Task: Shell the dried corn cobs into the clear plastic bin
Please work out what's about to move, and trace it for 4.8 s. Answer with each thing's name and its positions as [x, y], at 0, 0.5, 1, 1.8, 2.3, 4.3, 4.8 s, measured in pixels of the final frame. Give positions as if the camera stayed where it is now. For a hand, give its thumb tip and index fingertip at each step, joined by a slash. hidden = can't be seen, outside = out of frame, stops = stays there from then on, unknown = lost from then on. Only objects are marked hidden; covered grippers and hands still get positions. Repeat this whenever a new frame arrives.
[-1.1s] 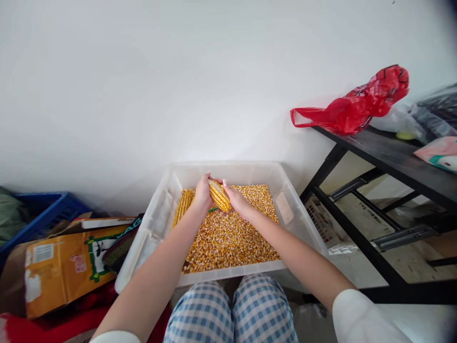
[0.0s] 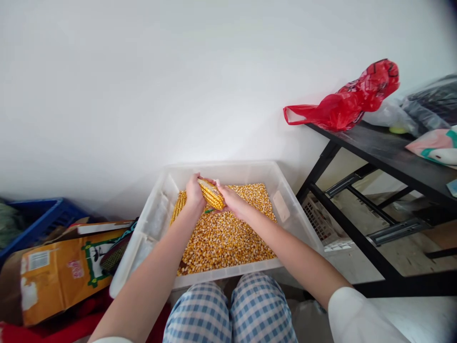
partly shelled corn cob: [211, 193] [209, 193] [205, 191] [210, 194] [208, 190] [228, 196] [235, 188]
right hand: [216, 182]/[207, 184] [216, 184]/[211, 188] [235, 168]/[222, 174] [259, 158]/[232, 158] [217, 181]/[212, 194] [232, 174]/[224, 179] [243, 168]/[236, 178]

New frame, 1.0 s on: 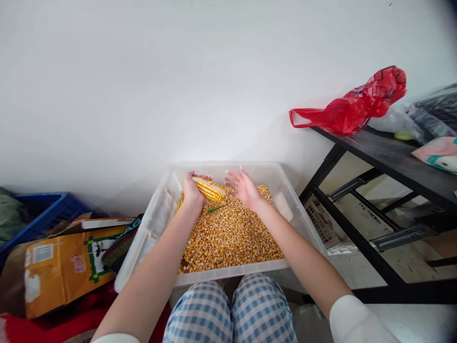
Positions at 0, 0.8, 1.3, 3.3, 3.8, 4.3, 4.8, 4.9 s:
partly shelled corn cob: [209, 190] [215, 193] [213, 189] [232, 196] [239, 188] [242, 192] [249, 187] [249, 187]
left hand: [196, 172]/[197, 176] [205, 174]/[205, 178] unknown
right hand: [241, 169]/[227, 174] [266, 158]/[239, 158] [223, 181]/[217, 194] [238, 174]/[229, 179] [248, 168]/[241, 178] [248, 171]/[245, 181] [262, 167]/[253, 174] [261, 168]/[254, 175]

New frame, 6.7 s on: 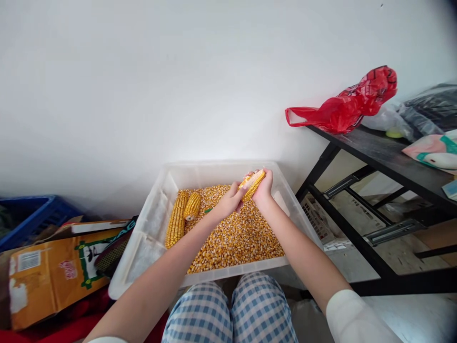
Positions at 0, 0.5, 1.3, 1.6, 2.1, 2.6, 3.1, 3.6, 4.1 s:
partly shelled corn cob: [252, 184] [250, 186] [250, 186] [246, 182] [241, 183] stops
left hand: [247, 186]/[247, 189] [249, 188]/[246, 192] [252, 199]/[246, 192] [248, 196]/[243, 191] [244, 197]/[237, 190] [244, 199]/[238, 192] stops
right hand: [264, 168]/[259, 173] [259, 171]/[255, 175] [257, 174]/[254, 177] [252, 166]/[249, 171] [240, 166]/[242, 171] [245, 163]/[241, 172] [237, 170]/[237, 174] [238, 170]/[239, 174] [234, 173]/[240, 173]

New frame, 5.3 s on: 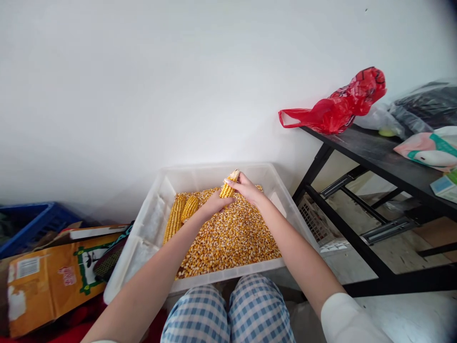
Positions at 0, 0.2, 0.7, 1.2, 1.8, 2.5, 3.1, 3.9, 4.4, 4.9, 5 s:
partly shelled corn cob: [230, 185] [230, 184] [230, 184] [230, 188] [230, 189] [232, 189] [235, 190] [245, 186] [247, 185] stops
right hand: [227, 181]/[231, 177] [226, 179]/[231, 177] [229, 177]/[230, 171] [232, 172]/[230, 175] [234, 170]/[233, 175] [239, 167]/[236, 173] [244, 167]/[242, 176] [254, 168]/[253, 175] [254, 170]/[251, 172] [259, 166]/[254, 172] [257, 165]/[251, 171]

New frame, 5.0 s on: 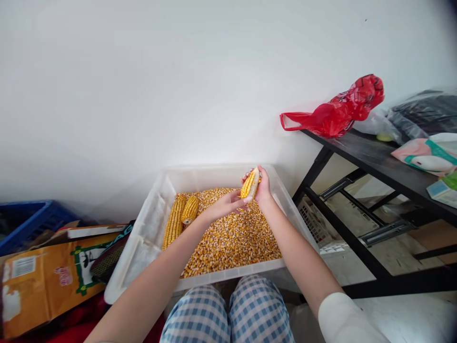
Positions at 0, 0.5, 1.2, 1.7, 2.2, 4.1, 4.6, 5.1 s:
partly shelled corn cob: [250, 184] [230, 182] [230, 186] [224, 193] [218, 190] [211, 187] stops
left hand: [249, 200]/[250, 198] [240, 199]/[231, 189] [239, 204]/[236, 204] [219, 178]/[230, 184] [213, 175]/[223, 180] unknown
right hand: [259, 166]/[253, 172] [232, 173]/[229, 178] [235, 174]/[231, 181] [222, 181]/[220, 178] [222, 180]/[218, 177] [225, 179]/[216, 187] [226, 180]/[213, 191] [216, 188]/[210, 189]

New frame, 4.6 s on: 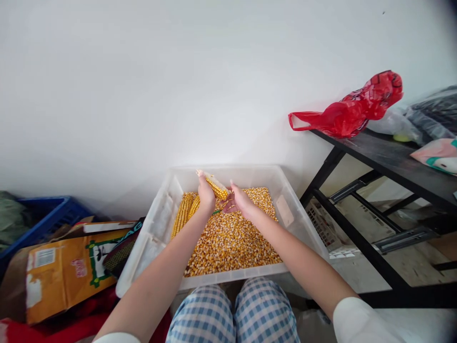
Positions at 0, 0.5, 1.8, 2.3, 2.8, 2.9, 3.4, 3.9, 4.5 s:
partly shelled corn cob: [216, 187] [215, 187] [217, 192] [222, 196] [227, 195] [227, 198] [227, 197] [224, 197] [218, 193]
right hand: [233, 180]/[219, 191] [223, 188]/[216, 189] [226, 185]/[216, 200] [226, 186]/[216, 192] [227, 181]/[217, 186] [228, 182]/[218, 187] [229, 180]/[221, 192] unknown

